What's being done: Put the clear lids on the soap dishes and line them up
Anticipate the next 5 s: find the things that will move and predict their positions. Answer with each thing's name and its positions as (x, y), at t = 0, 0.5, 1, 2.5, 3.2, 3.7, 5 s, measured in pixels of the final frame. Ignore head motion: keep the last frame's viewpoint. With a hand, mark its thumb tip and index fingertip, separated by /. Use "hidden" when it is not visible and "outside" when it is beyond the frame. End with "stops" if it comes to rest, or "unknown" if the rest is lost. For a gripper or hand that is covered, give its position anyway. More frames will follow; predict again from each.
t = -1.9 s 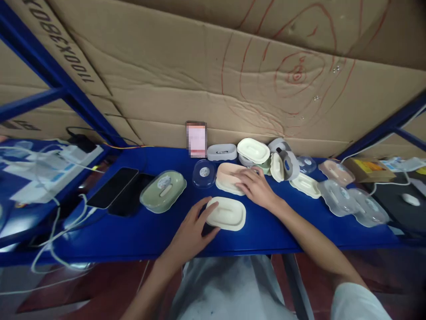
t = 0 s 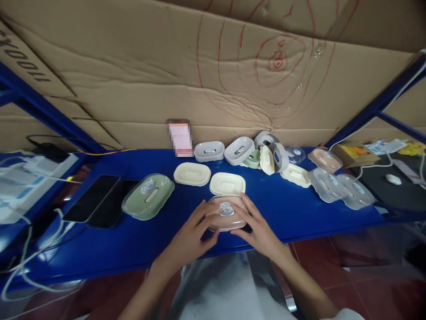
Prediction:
pink soap dish: (226, 214) (219, 218) (212, 217) (178, 205) stops
clear lid with sticker: (226, 212) (219, 216) (210, 216) (177, 204) stops
gray soap dish: (240, 150) (240, 150) (240, 150) (221, 208) (223, 212) (225, 212) (229, 221)
clear lid with sticker: hidden hidden hidden (233, 158) hidden hidden (233, 211)
gray soap dish: (209, 151) (209, 151) (209, 151) (209, 151) (207, 151) (228, 186) (252, 187)
left hand: (216, 227)/(224, 217) (214, 236)/(220, 224) (205, 234)/(209, 224) (217, 225)/(220, 215) (220, 228)/(222, 220) (219, 227)/(216, 205) (221, 235)/(220, 207)
right hand: (234, 230)/(232, 205) (229, 234)/(222, 212) (228, 231)/(219, 208) (230, 226)/(216, 221) (224, 164)/(215, 157) (244, 197)/(236, 189) (254, 230)/(244, 215)

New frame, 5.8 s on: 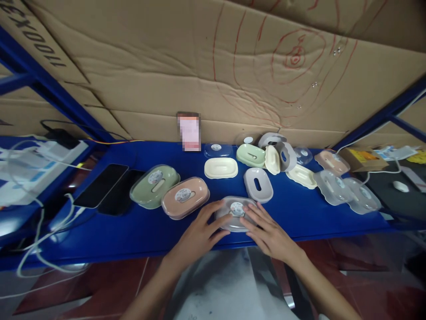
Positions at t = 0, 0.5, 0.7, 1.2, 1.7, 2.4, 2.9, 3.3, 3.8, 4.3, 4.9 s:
cream drip tray: (221, 168) (221, 168) (221, 168) (221, 168) (238, 184) (242, 200) hidden hidden hidden hidden hidden
gray soap dish: (236, 214) (228, 220) (207, 212) (185, 200) stops
clear lid with sticker: (236, 212) (228, 217) (205, 211) (183, 197) stops
gray soap dish: (258, 185) (258, 185) (257, 183) (233, 213) (230, 215) (242, 199) (238, 209) (236, 207) (236, 208) (221, 153) (221, 153)
clear lid with sticker: (218, 150) (218, 150) (218, 150) (218, 150) (218, 150) (218, 150) (220, 153) (246, 179) (236, 205) (220, 150) (220, 150)
small green soap dish: (251, 156) (251, 156) (251, 156) (251, 156) (251, 156) (251, 156) (251, 156) (251, 156) (251, 156) (251, 153) (228, 206)
cream drip tray: (272, 159) (272, 159) (272, 159) (272, 159) (272, 159) (272, 159) (272, 159) (272, 159) (272, 159) (272, 159) (270, 169)
left hand: (227, 230)/(233, 214) (217, 234)/(218, 218) (198, 229)/(196, 218) (196, 225)/(201, 212) (221, 236)/(215, 227) (232, 217)/(233, 210) (226, 225)/(231, 217) (226, 225)/(229, 210) (224, 222)/(226, 200) (224, 223)/(231, 211) (231, 227)/(234, 216)
right hand: (250, 233)/(239, 219) (246, 232)/(241, 210) (256, 207)/(254, 189) (266, 209)/(247, 197) (253, 194)/(245, 190) (256, 209)/(248, 198) (220, 166)/(220, 153) (256, 196)/(248, 181) (247, 223)/(235, 210) (251, 170)/(249, 154) (264, 191)/(262, 179)

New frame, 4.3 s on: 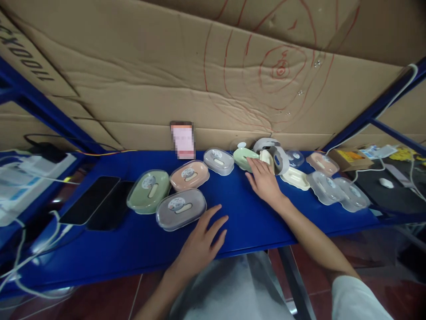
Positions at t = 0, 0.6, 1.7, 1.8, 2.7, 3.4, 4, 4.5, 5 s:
small green soap dish: (245, 159) (225, 214) (233, 216) (234, 216) (231, 218) (233, 219) (226, 185) stops
cream drip tray: (267, 160) (264, 174) (235, 216) hidden hidden hidden hidden hidden hidden
clear lid with sticker: (242, 145) (242, 145) (242, 145) (242, 145) (245, 201) (233, 216) (226, 182) stops
gray soap dish: (281, 160) (281, 160) (281, 160) (281, 160) (281, 160) (281, 160) (276, 160) (255, 214) (241, 219)
cream drip tray: hidden (251, 164) (251, 164) (251, 164) (251, 164) (251, 164) (251, 164) (251, 164) (259, 178)
left hand: (222, 231)/(228, 218) (229, 235)/(231, 223) (228, 238)/(239, 228) (230, 240)/(238, 227) (226, 234)/(226, 210) (226, 236)/(225, 208) (226, 234)/(231, 220) (231, 244)/(241, 225) (229, 242)/(235, 229)
right hand: (245, 175)/(243, 160) (260, 195)/(257, 184) (250, 228)/(243, 218) (250, 211)/(241, 203) (255, 222)/(246, 206) (242, 232)/(225, 228) (266, 171)/(269, 155) (264, 232)/(256, 220) (265, 192)/(262, 185)

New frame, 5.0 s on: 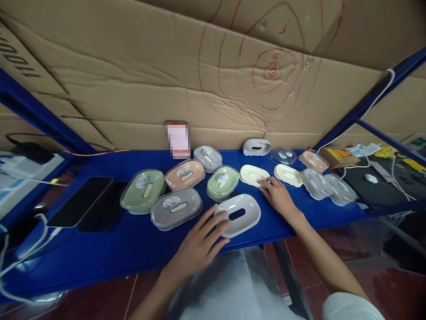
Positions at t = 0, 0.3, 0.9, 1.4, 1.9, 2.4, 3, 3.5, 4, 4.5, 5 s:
gray soap dish: (237, 215) (238, 209) (249, 212) (243, 216) (243, 220) (240, 215) (235, 222) (233, 218) (234, 217) (238, 218) (245, 169)
cream drip tray: (254, 176) (255, 210) (248, 226) (246, 231) (243, 220) hidden hidden hidden hidden hidden hidden
clear lid with sticker: (282, 156) (282, 156) (282, 156) (282, 156) (282, 156) (282, 157) (231, 216) (230, 214) (234, 214) (238, 215) (245, 166)
left hand: (226, 239)/(231, 226) (230, 232)/(234, 220) (233, 236)/(241, 216) (230, 234)/(236, 222) (232, 236)/(238, 222) (232, 235)/(237, 222) (229, 237)/(224, 204) (226, 231)/(225, 204) (227, 233)/(225, 206) (227, 233)/(228, 206) (226, 233)/(232, 218)
right hand: (260, 190)/(257, 183) (260, 222)/(259, 205) (254, 226)/(253, 210) (252, 236)/(249, 221) (251, 244)/(246, 228) (276, 155)/(288, 151) (251, 245)/(242, 225) (251, 235)/(238, 223) (255, 232)/(239, 224) (251, 234)/(243, 222) (268, 168)/(267, 156)

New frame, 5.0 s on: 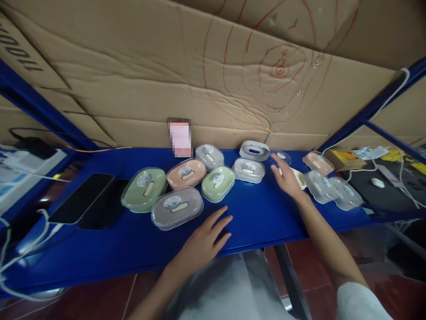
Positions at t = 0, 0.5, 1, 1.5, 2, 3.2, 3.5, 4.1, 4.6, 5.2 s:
gray soap dish: (255, 150) (274, 163) (238, 218) (231, 210) (233, 210) (238, 215) (235, 213) (235, 214) (236, 217) (250, 190)
cream drip tray: (300, 179) (300, 179) (300, 179) (251, 203) (237, 220) hidden hidden hidden hidden hidden
clear lid with sticker: (282, 156) (282, 156) (282, 156) (282, 156) (282, 156) (257, 204) (238, 210) (236, 210) (237, 213) (252, 187)
left hand: (227, 234)/(233, 218) (228, 238)/(235, 219) (228, 234)/(235, 224) (226, 229)/(229, 221) (229, 231)/(234, 221) (225, 231)/(231, 215) (224, 229)/(228, 208) stops
right hand: (271, 169)/(270, 156) (277, 171)/(276, 165) (269, 196)/(265, 183) (264, 223)/(260, 204) (250, 219)/(242, 205) (271, 220)/(269, 203) (248, 233)/(238, 219) (249, 231)/(237, 223) (252, 234)/(237, 227) (258, 206)/(252, 191)

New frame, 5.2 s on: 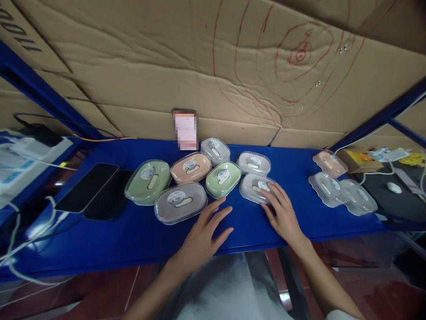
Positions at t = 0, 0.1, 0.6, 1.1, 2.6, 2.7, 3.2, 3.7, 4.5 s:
gray soap dish: (181, 203) (181, 203) (181, 201) (190, 202) (218, 213) (228, 213) (237, 202) (244, 201) (241, 205)
clear lid with sticker: (180, 200) (180, 200) (181, 199) (189, 200) (192, 205) stops
clear lid with sticker: (254, 162) (254, 162) (254, 162) (254, 162) (254, 162) (254, 162) (254, 162) (254, 162) (261, 140)
gray soap dish: (257, 188) (257, 183) (257, 168) (257, 168) (257, 168) (257, 168) (260, 175) (264, 162) (276, 176)
clear lid with sticker: (259, 186) (259, 180) (259, 165) (259, 165) (259, 165) (259, 165) (263, 171) (266, 159) hidden
gray soap dish: (328, 189) (328, 189) (326, 182) (291, 179) (309, 155) stops
clear lid with sticker: (330, 188) (330, 188) (328, 181) (292, 177) (312, 167) stops
left hand: (228, 227)/(232, 209) (227, 226)/(232, 210) (202, 215)/(207, 201) (189, 211)/(190, 195) (217, 228)/(223, 224) (226, 229)/(232, 225) (243, 215)/(250, 209) (257, 235)/(256, 220) (227, 186)/(231, 172)
right hand: (264, 206)/(259, 190) (265, 196)/(259, 182) (311, 187)/(323, 173) (290, 180)/(286, 170) (270, 173)/(265, 158) (262, 176)/(256, 160) (257, 183)/(252, 178) (268, 167)/(262, 159) (260, 147)/(254, 144)

